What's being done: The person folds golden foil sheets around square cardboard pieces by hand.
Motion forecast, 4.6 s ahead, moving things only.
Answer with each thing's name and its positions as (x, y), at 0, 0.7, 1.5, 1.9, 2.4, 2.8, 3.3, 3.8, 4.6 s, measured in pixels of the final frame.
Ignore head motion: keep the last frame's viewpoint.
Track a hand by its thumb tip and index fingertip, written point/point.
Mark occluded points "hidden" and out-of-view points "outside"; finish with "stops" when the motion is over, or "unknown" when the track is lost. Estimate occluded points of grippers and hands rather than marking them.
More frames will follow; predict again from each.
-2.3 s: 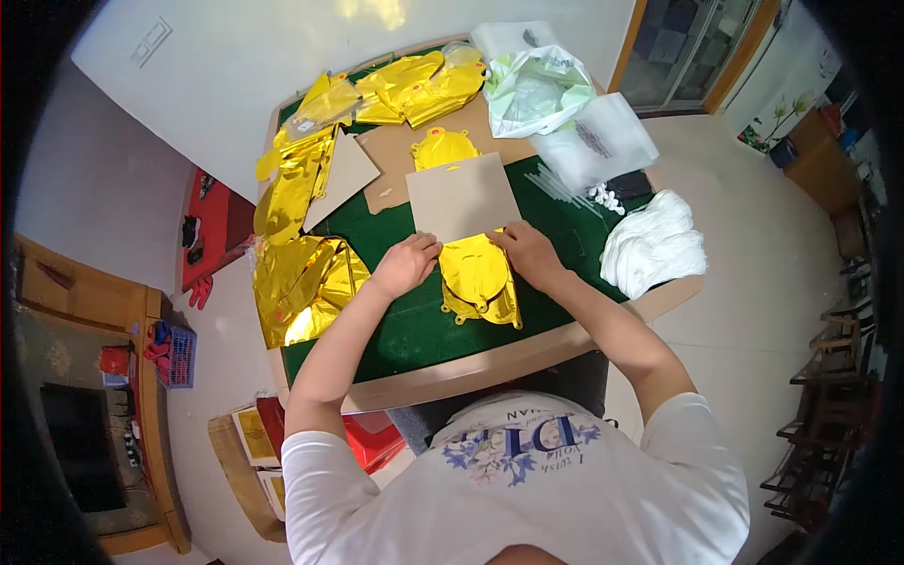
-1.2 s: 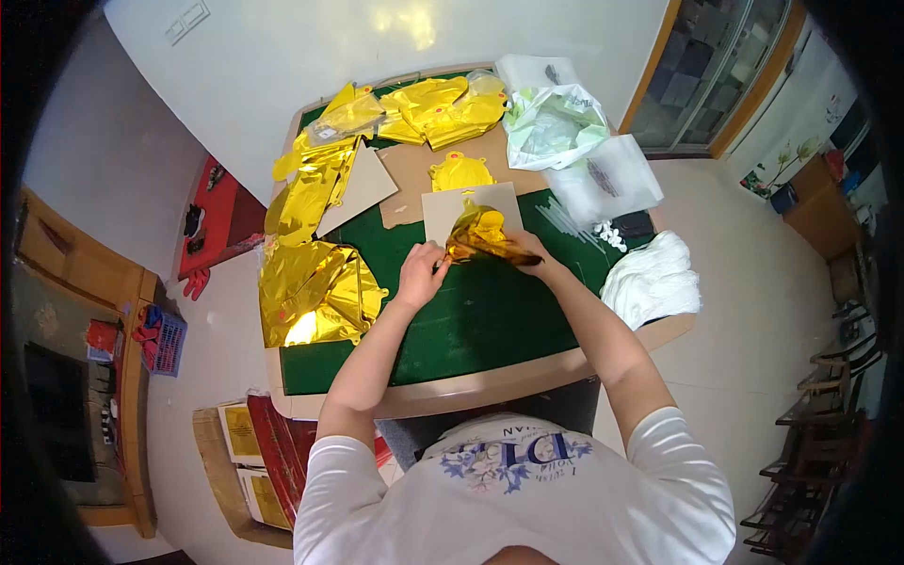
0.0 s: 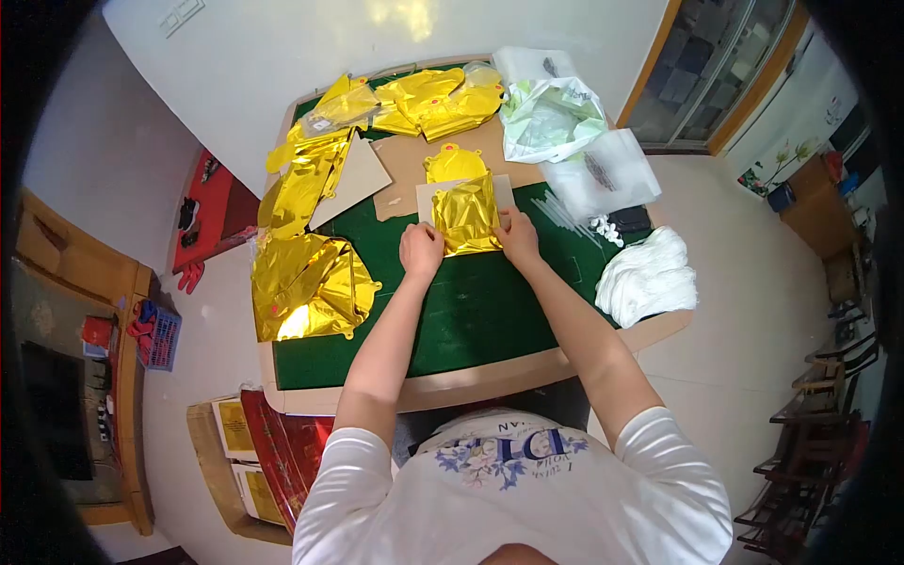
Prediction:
gold foil sheet: (463, 209) (461, 204) (462, 206) (467, 262) (464, 254) stops
square cardboard piece: (465, 209) (464, 215) (466, 216) (471, 278) stops
left hand: (435, 233)/(431, 237) (482, 256)/(477, 229) (483, 259)/(477, 232) (495, 325)/(488, 291) (497, 307)/(491, 276) unknown
right hand: (495, 230)/(502, 217) (503, 222)/(509, 208) (513, 226)/(521, 217) (526, 291)/(530, 275) (521, 320)/(507, 304) (504, 276)/(513, 275) (499, 278)/(508, 284) (495, 266)/(504, 276) (515, 265)/(531, 264)

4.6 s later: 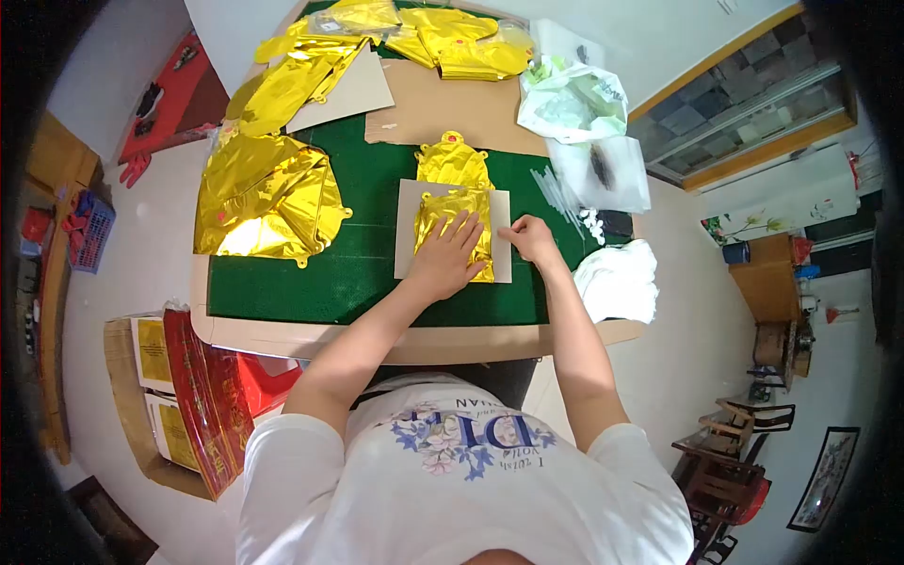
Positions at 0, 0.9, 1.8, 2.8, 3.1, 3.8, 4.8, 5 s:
square cardboard piece: (453, 229) (451, 200) (471, 130) stops
right hand: (500, 231)/(516, 235) (500, 205)/(506, 205) (525, 166)/(525, 161) (511, 316)/(501, 283) (506, 299)/(494, 270) (514, 274)/(497, 241) (504, 266)/(489, 243) (498, 264)/(486, 242)

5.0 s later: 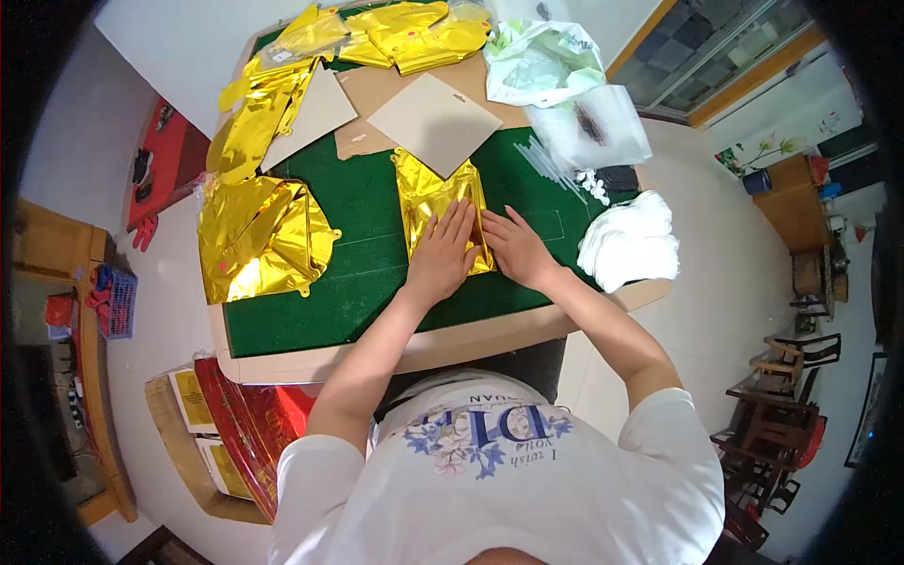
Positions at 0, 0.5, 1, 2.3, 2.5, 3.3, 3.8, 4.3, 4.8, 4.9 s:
square cardboard piece: (435, 121) (435, 121) (435, 121) (435, 121) (435, 121) (435, 121) (435, 121) (431, 107) (441, 165) (436, 165)
left hand: (478, 249)/(471, 207) (478, 251)/(477, 213) (479, 250)/(474, 209) (478, 249)/(470, 206) (478, 250)/(475, 211) (457, 248)/(456, 217) (440, 261)/(444, 236) stops
right hand: (497, 250)/(479, 231) (504, 249)/(485, 226) (503, 246)/(488, 226) (497, 244)/(482, 223) (497, 243)/(481, 223) (494, 239)/(476, 220) (487, 146)/(490, 156) (484, 114)/(485, 116) (498, 147)/(500, 145) (492, 152)/(489, 139)

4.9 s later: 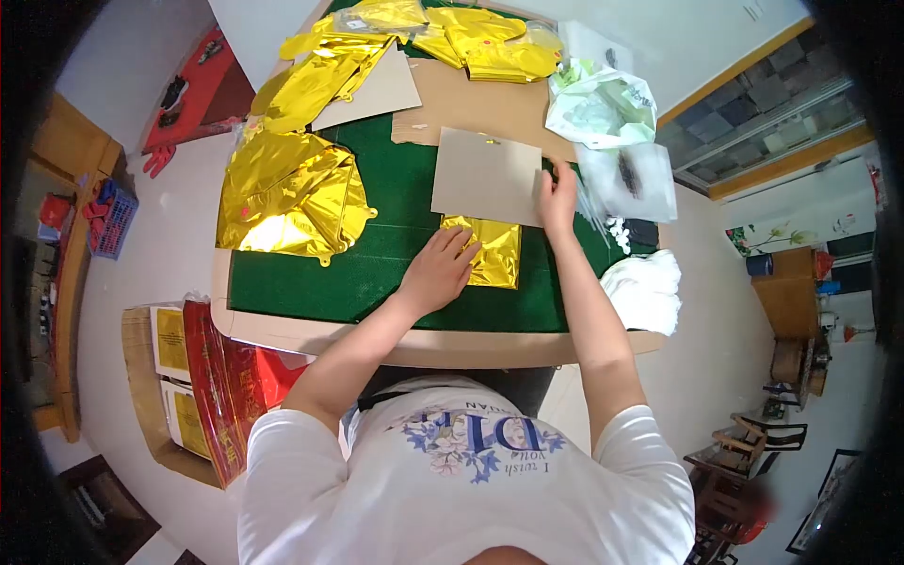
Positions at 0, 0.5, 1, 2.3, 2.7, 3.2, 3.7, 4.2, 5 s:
left hand: (468, 267)/(478, 244) (448, 242)/(454, 223) (436, 227)/(450, 209) (438, 220)/(452, 208) (438, 218)/(451, 208) (438, 230)/(450, 204) (439, 222)/(443, 211) (439, 227)/(450, 217) (437, 245)/(454, 215)
right hand: (540, 178)/(541, 164) (516, 222)/(502, 204) (515, 221)/(503, 204) (525, 241)/(515, 217) (521, 236)/(511, 221) stops

